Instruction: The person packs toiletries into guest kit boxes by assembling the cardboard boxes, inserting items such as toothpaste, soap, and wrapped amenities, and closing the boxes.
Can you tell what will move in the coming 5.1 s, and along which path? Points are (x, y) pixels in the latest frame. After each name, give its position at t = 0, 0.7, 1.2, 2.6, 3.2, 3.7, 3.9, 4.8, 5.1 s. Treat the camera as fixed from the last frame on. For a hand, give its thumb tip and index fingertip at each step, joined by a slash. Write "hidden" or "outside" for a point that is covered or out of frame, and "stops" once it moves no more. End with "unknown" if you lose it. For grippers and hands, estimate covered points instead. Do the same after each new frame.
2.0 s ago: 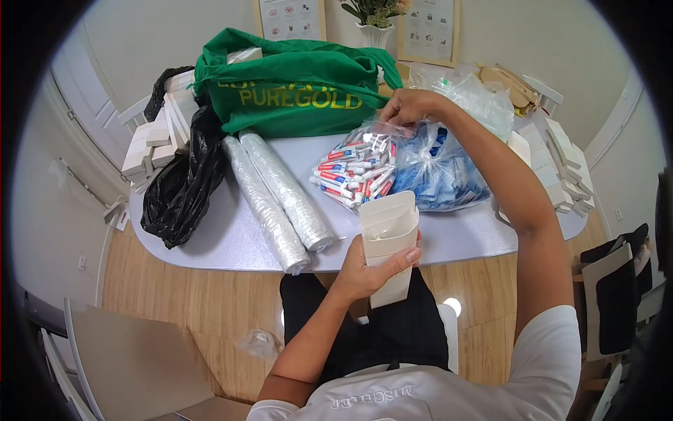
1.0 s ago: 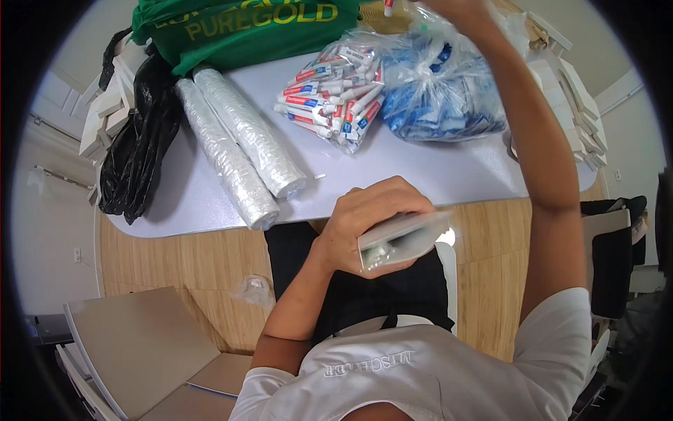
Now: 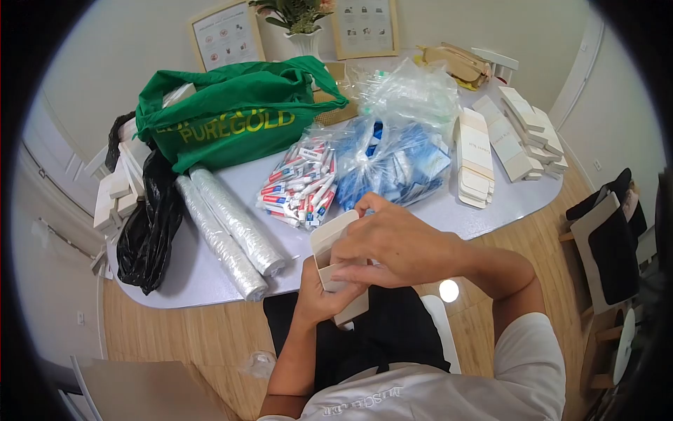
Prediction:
white Guest Kit box: (339, 268) (241, 325) (161, 292) (193, 374) (187, 375) (164, 351) (152, 349) (165, 329) (168, 343)
black plastic bag: (147, 232) (147, 232) (155, 231) (172, 274) (140, 288) (137, 293) (143, 292) (133, 275) (147, 275)
crumpled clear plastic wrap: hidden hidden hidden (159, 185) (133, 176) (120, 249) (137, 266) (126, 237) (126, 237)
left hand: (366, 284)/(359, 250) (263, 322)/(247, 297) (169, 291)/(145, 264) (199, 372)/(179, 347) (196, 376)/(173, 349) (174, 355)/(154, 337) (156, 346)/(139, 333) (170, 330)/(158, 319) (176, 346)/(161, 331)
right hand: (344, 278)/(348, 267) (229, 335)/(224, 327) (185, 231)/(191, 225) (169, 181)/(165, 175) (125, 154)/(120, 154) (150, 244)/(138, 251) (185, 298)/(167, 295) (168, 283)/(157, 279) (163, 261)/(154, 264)

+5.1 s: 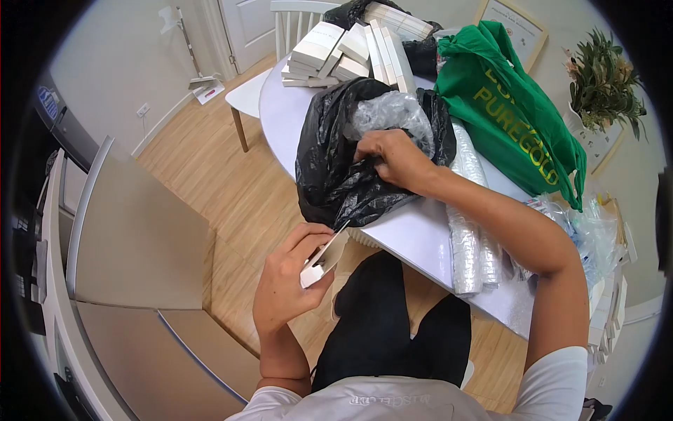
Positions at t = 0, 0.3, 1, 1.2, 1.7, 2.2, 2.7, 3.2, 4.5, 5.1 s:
white Guest Kit box: (324, 260) (306, 242) (321, 231) (400, 332) (492, 360) (485, 366) (483, 370) (487, 380) (495, 380) (487, 378)
black plastic bag: (352, 163) (354, 156) (359, 152) (359, 152) (359, 152) (359, 152) (359, 152) (359, 152) (384, 91) (494, 193)
crumpled clear plastic wrap: (391, 116) (393, 129) (395, 114) (395, 114) (395, 114) (395, 114) (395, 114) hidden (398, 61) (462, 105)
wrapped white soap: hidden hidden (405, 100) (488, 200) (525, 380) hidden hidden hidden hidden hidden
left hand: (330, 269)/(331, 242) (340, 252)/(334, 222) (356, 240)/(345, 203) (421, 317)/(427, 293) (500, 358)/(516, 334) (481, 328)/(503, 339) (484, 336)/(506, 339) (489, 347)/(508, 351) (425, 90)/(436, 86) (502, 124)/(502, 100)
right hand: (373, 165)/(360, 158) (359, 128)/(364, 117) (409, 97)/(404, 89) (507, 209)/(501, 192) (530, 390)/(538, 384) (508, 360)/(521, 341) (499, 353)/(510, 337) (513, 359)/(514, 352) (516, 355)/(508, 349) (499, 361)/(495, 349)

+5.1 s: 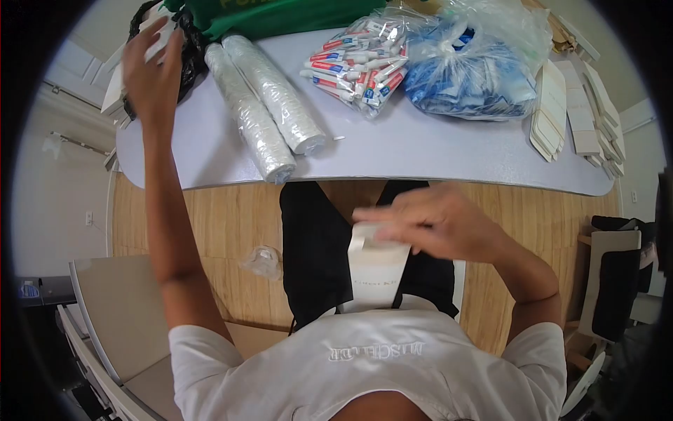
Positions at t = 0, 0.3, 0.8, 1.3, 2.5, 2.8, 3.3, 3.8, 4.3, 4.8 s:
white Guest Kit box: (376, 268) (391, 260) (406, 285) (429, 304) (416, 296) (421, 297) (413, 295) (406, 298) (391, 289) (388, 290)
left hand: (178, 29)/(165, 18) (369, 254)/(345, 181) (403, 244)/(414, 232) (420, 268)/(430, 253) (413, 273)/(418, 256) (411, 269)/(382, 209) (421, 269)/(373, 190) (412, 265)/(383, 226) (373, 234)/(379, 230) (375, 264)/(383, 237)
right hand: (384, 236)/(365, 223) (386, 216)/(371, 208) (396, 207)/(386, 220) (408, 253)/(398, 239) (405, 246)/(405, 238) (410, 245)/(398, 237) (402, 243)/(392, 233) (408, 248)/(394, 238) (404, 255)/(396, 234) (399, 263)/(400, 243)

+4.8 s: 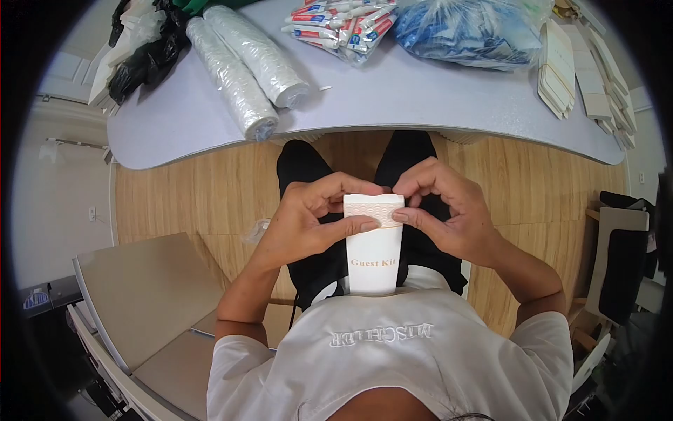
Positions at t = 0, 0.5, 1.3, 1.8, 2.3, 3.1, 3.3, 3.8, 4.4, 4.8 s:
white Guest Kit box: (373, 244) (372, 254) (389, 230) (557, 38) (573, 22) (567, 26) stops
bundle of flat boxes: (556, 69) (556, 69) (556, 69) (556, 69) (556, 69) (564, 81) (563, 82) (596, 64) (583, 51) (557, 28)
left hand: (371, 223)/(379, 192) (367, 233)/(373, 203) (378, 242)/(374, 190) (457, 141)/(445, 94) (450, 163)/(445, 121) (568, 85)/(552, 81) (591, 94)/(582, 101) (600, 129)/(604, 92) (612, 132)/(605, 83) (583, 94)/(577, 62)
right hand: (398, 221)/(398, 198) (394, 239)/(393, 206) (412, 195)/(418, 188) (594, 105)/(590, 90) (594, 38)/(597, 49) (569, 119)/(588, 111) (580, 141)/(592, 130) unknown

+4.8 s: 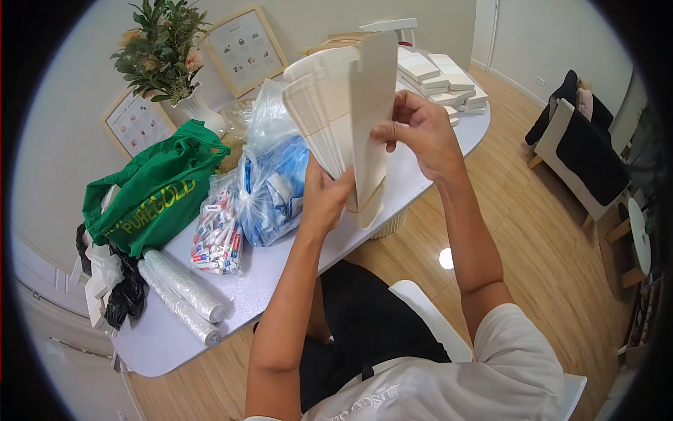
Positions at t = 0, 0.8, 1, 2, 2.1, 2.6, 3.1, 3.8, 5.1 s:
bundle of flat boxes: (326, 126) (391, 153) (381, 164) (361, 189) stops
white Guest Kit box: (372, 126) (404, 75) (391, 92) (221, 207) (224, 258) (152, 305) (156, 312) (162, 295) (173, 307)
left hand: (363, 167)/(349, 143) (388, 126)/(386, 112) (379, 132)/(380, 126) (260, 249)/(257, 206) (190, 272)/(241, 229) (157, 312)/(139, 257) (131, 306)/(156, 270) (174, 285)/(183, 257) (161, 289)/(171, 268)
right hand: (372, 132)/(376, 106) (404, 57)/(411, 52) (392, 73)/(398, 65) (308, 179)/(296, 145) (288, 197)/(259, 172) (214, 289)/(204, 257) (237, 353)/(206, 338) (221, 299)/(189, 285) (227, 333)/(208, 282)

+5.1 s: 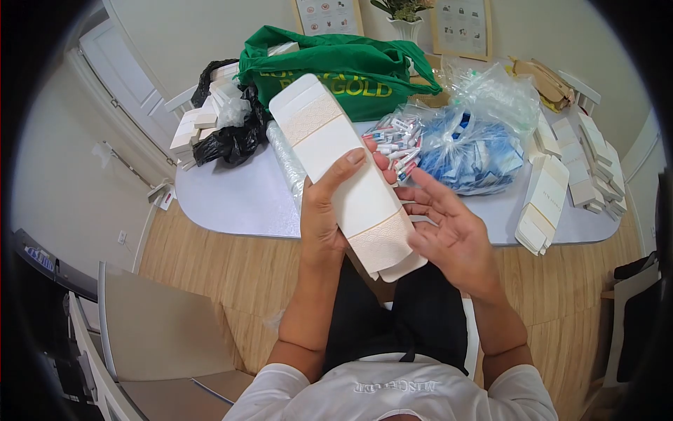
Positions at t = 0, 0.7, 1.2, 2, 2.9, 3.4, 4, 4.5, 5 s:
white Guest Kit box: (345, 179) (362, 166) (366, 165) (360, 149) (368, 163) (371, 162) (371, 144) (368, 146) (390, 147)
left hand: (358, 154)/(367, 143) (390, 168)/(395, 148) (386, 150)/(395, 139) (394, 148)/(392, 130) (393, 154)/(391, 138) (389, 148)/(387, 132) (402, 153)/(402, 129) (393, 149)/(400, 131) (408, 150)/(426, 142)
right hand: (407, 242)/(405, 183) (405, 205)/(400, 183) (414, 211)/(424, 210) (393, 221)/(396, 214) (434, 200)/(433, 182) (430, 210)/(432, 191) (430, 209)/(431, 198) (412, 216)/(427, 193) (388, 225)/(441, 193)

